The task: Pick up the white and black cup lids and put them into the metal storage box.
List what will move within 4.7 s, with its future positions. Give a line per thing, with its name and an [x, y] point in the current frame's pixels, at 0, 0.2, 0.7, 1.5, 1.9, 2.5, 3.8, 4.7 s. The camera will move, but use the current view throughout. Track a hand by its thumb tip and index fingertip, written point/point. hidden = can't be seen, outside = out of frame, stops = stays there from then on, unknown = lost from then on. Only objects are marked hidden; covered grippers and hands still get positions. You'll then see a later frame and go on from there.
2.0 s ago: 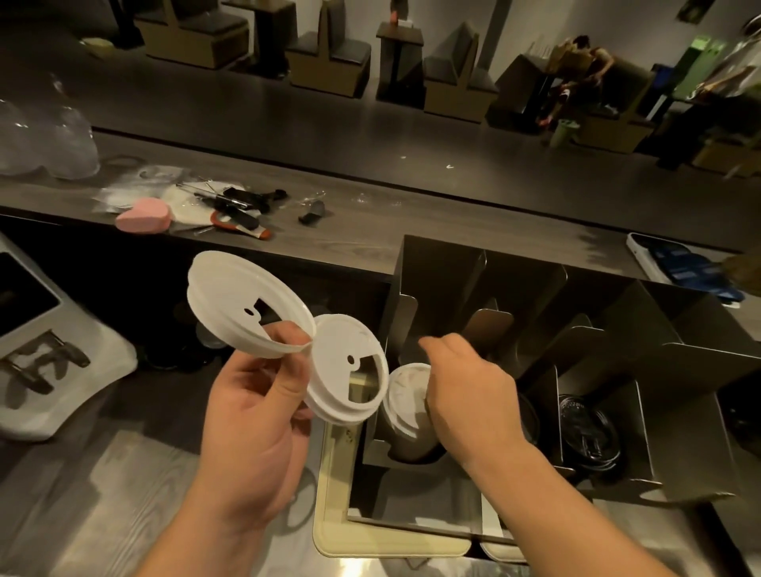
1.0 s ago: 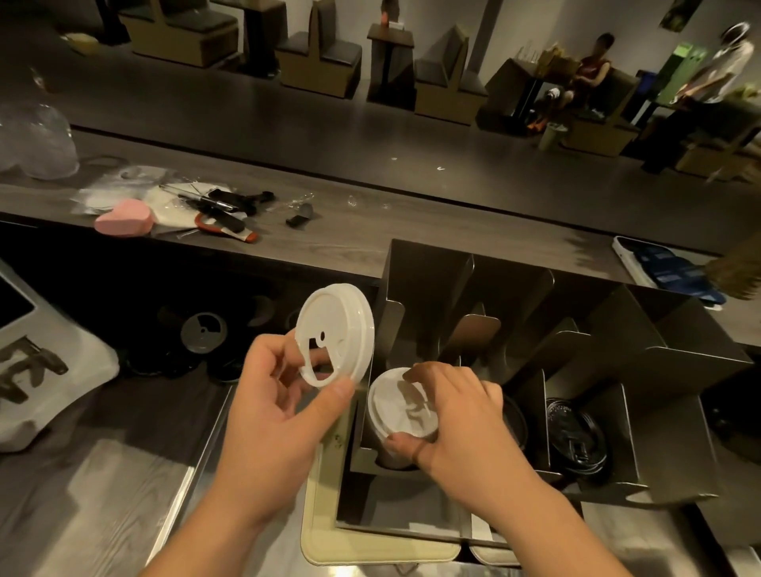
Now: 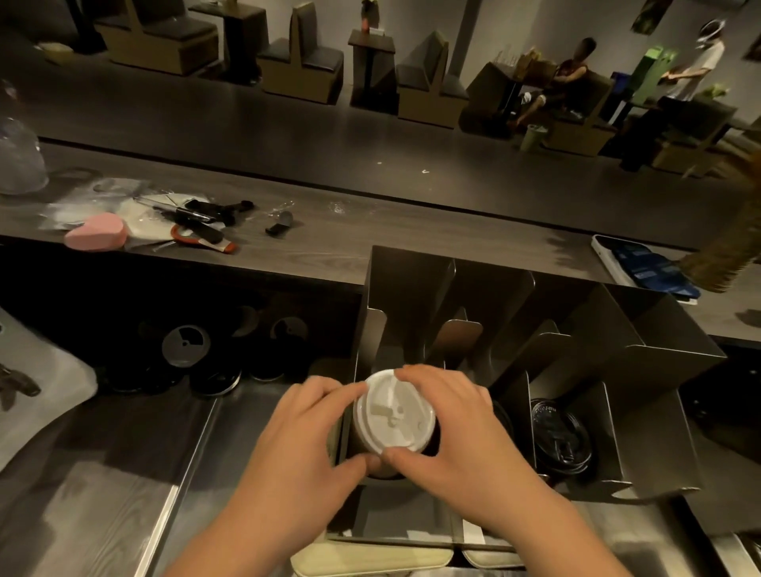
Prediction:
black spouted cup lid: hidden hidden hidden hidden hidden [249, 404] [285, 396] [495, 378]
white cup lid: hidden hidden hidden hidden hidden [257, 424] [252, 444] hidden
left hand: [388, 455]/[384, 376] [387, 445]/[381, 379] [388, 443]/[385, 386] [236, 381]/[221, 350] [262, 387]/[251, 361] [243, 432]/[241, 413] [238, 431]/[249, 425] [457, 417]/[482, 411]
right hand: [377, 450]/[384, 371] [381, 439]/[379, 368] [374, 433]/[369, 373] [236, 412]/[228, 397] [232, 414]/[230, 403] [232, 428]/[229, 407] [306, 332]/[275, 350] [547, 377]/[503, 348]

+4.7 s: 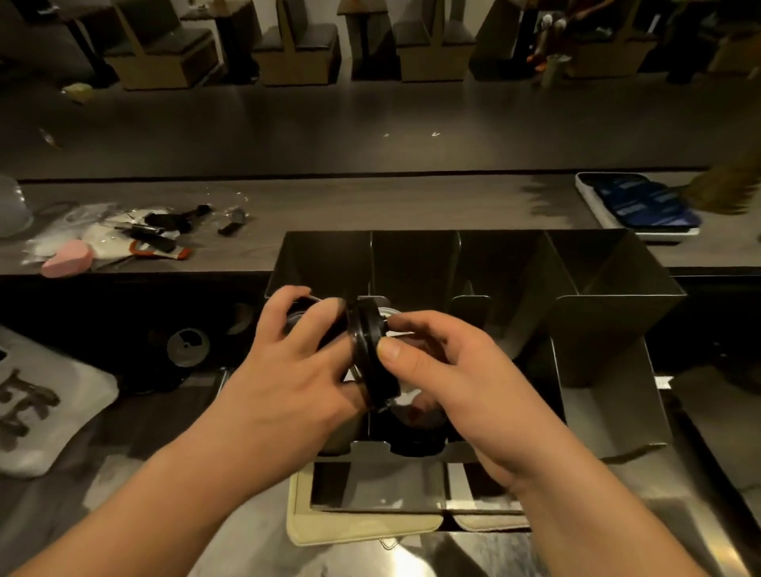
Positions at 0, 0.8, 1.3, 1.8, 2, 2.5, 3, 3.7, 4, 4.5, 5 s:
black spouted cup lid: [372, 353] [408, 392] stops
white cup lid: hidden [279, 352] [303, 366] [322, 363] [304, 357] [336, 379] [310, 388] [319, 386] [304, 384] [304, 384] hidden
white cup lid: hidden hidden hidden [297, 456] [323, 490] [316, 508] [195, 517] [249, 485] [297, 465] [337, 380] [303, 387]
black spouted cup lid: hidden hidden hidden hidden hidden [282, 566] [217, 561] [246, 541] [286, 515] [230, 458] [197, 422]
black flip-tab cup lid: hidden hidden hidden hidden hidden hidden hidden [255, 568] [273, 557] [233, 523] [196, 481]
left hand: [354, 395]/[376, 386] [278, 399]/[273, 397] [303, 419]/[302, 420] [318, 421]/[318, 408] [295, 409]/[309, 403] [291, 418]/[317, 411] [155, 527]/[198, 443] [182, 471]/[267, 421] [235, 467]/[310, 421] [164, 438]/[240, 397] [143, 401]/[219, 377]
right hand: [380, 351]/[375, 322] [399, 420]/[403, 349] [389, 409]/[418, 373] [391, 413]/[406, 344] [396, 409]/[410, 335] [331, 434]/[341, 338] [293, 414]/[307, 348] [306, 407]/[303, 347] [313, 542]/[294, 433] [313, 424]/[335, 352] [302, 411]/[291, 342]

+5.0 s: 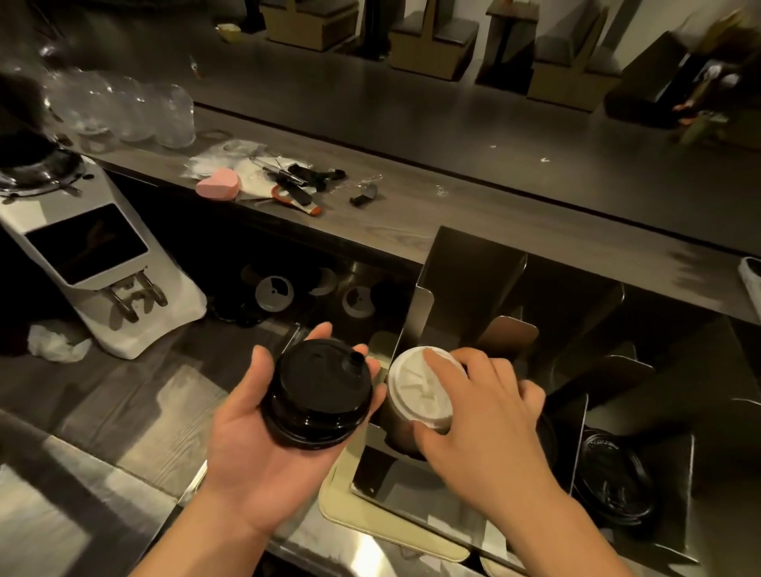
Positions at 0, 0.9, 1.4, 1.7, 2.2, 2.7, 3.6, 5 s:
white cup lid: [423, 385] [414, 378] [410, 374] stops
black spouted cup lid: [322, 382] [605, 395] [575, 435] [538, 428] [516, 425] [527, 432] [549, 445] [549, 445]
black flip-tab cup lid: [307, 435] [442, 384] [430, 366] [407, 358] [445, 369] [512, 408] [641, 474] [676, 498]
left hand: [288, 345]/[341, 344] [459, 374]/[456, 313] [424, 353]/[443, 308] [393, 329]/[424, 319] [435, 331]/[465, 322] [519, 412]/[542, 382] [575, 443]/[603, 444] [543, 480]/[562, 478]
right hand: [413, 407]/[421, 337] [586, 437]/[617, 357] [524, 460]/[575, 393] [489, 456]/[534, 395] [475, 448]/[530, 413] [611, 468]/[616, 390] [620, 511]/[646, 451] [653, 473]/[648, 474]

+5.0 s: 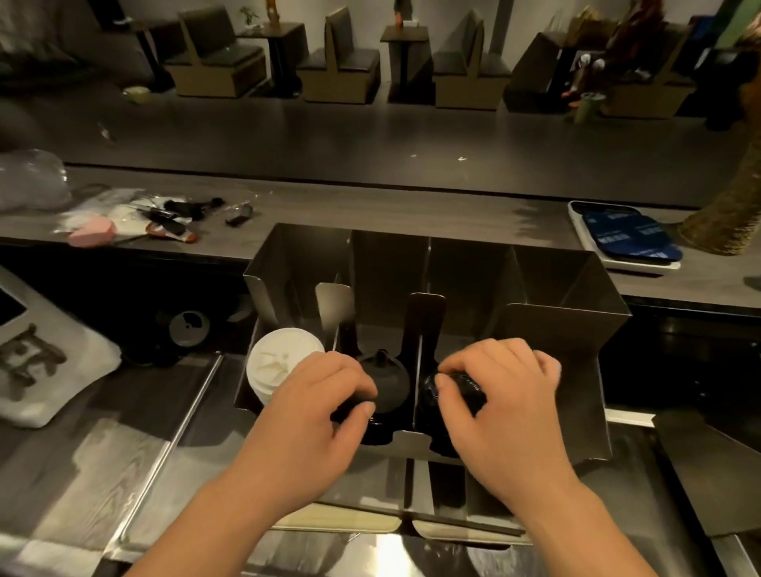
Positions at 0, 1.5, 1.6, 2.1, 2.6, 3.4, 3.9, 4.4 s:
white cup lid: hidden [248, 310] [248, 310] [248, 310] [255, 310] hidden hidden [225, 340]
white cup lid: [189, 328] [106, 353] [83, 363] [50, 355] stops
black flip-tab cup lid: hidden hidden [188, 347] [138, 343] [72, 325] stops
black cup lid: hidden hidden hidden hidden [180, 362] [167, 371] [167, 371] hidden
bunch of black and white lids: hidden [137, 375] [134, 393] [129, 401] [124, 408] [123, 408] [127, 404] [134, 413]
nested black and white lids: hidden [164, 309] [164, 309] [164, 309] [164, 309] [164, 309] [161, 312] [128, 363]
left hand: [370, 410]/[378, 402] [152, 398]/[166, 375] [140, 424]/[160, 394] [179, 376]/[183, 350] [177, 374]/[185, 367] [157, 400]/[165, 399] [139, 419]/[152, 409] [127, 426]/[134, 418]
right hand: [441, 377]/[437, 379] [170, 362]/[177, 355] [154, 391]/[157, 385] [207, 342]/[231, 326] [237, 323]/[270, 317] [178, 355]/[208, 342] [133, 321]/[156, 296] [137, 356]/[149, 339]

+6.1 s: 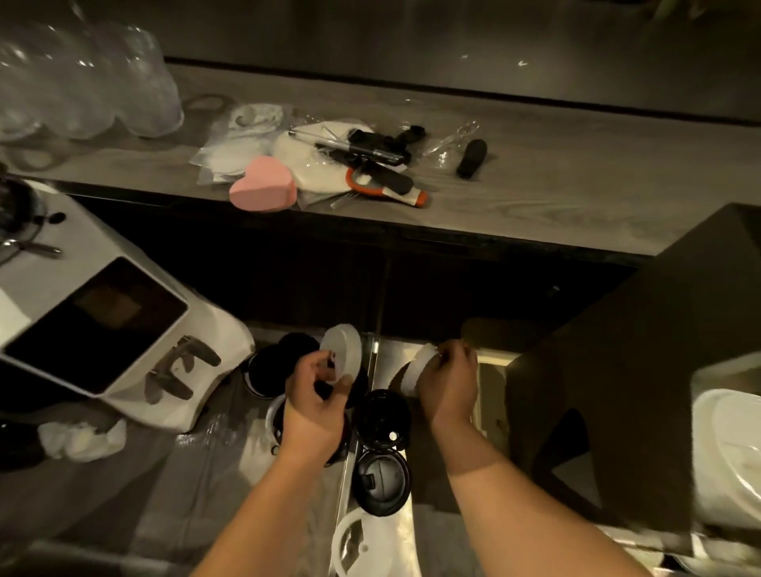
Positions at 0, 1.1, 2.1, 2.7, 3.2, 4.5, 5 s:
white cup lid: [419, 369] outside [760, 502] hidden hidden hidden hidden
white cup lid: [341, 353] outside [550, 503] outside outside [752, 442] [737, 430]
left hand: [347, 378]/[332, 354] outside outside/[703, 552] outside unknown
right hand: [437, 356]/[434, 349] outside [753, 446]/[691, 401] unknown

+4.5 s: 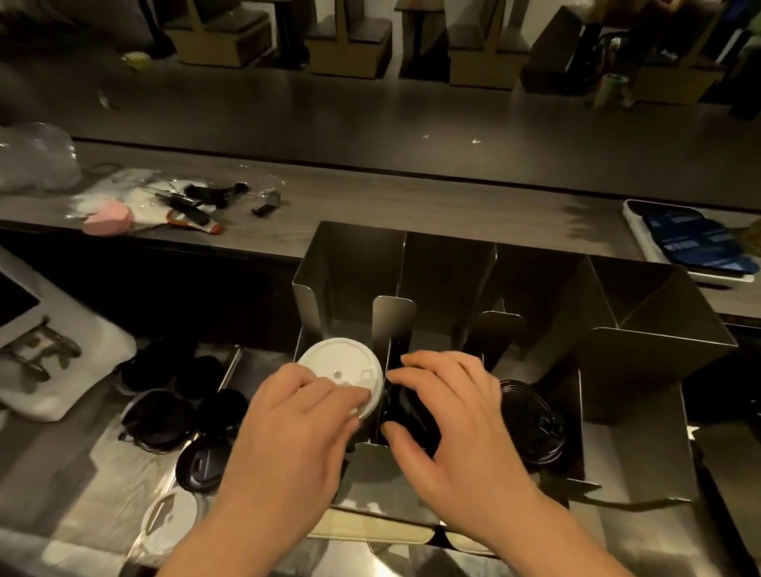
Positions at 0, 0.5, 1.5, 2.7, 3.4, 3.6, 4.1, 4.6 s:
white cup lid: [171, 521] [171, 521] hidden [279, 460] [471, 444] [458, 431] [354, 366] [348, 369]
black flip-tab cup lid: [204, 463] [204, 463] [218, 456] [325, 382] [554, 395] [555, 392] [515, 419] [520, 415]
left hand: [349, 418]/[364, 405] [345, 403]/[335, 356] [205, 516]/[171, 473] [296, 366]/[345, 351] [434, 359]/[508, 398] [430, 367]/[474, 374] [395, 407]/[361, 303] [385, 401]/[360, 325]
right hand: [386, 425]/[382, 378] [354, 404]/[347, 359] [214, 454]/[238, 435] [304, 454]/[334, 445] [550, 451]/[595, 378] [540, 423]/[585, 368] [503, 437]/[529, 399] [494, 411]/[522, 368]

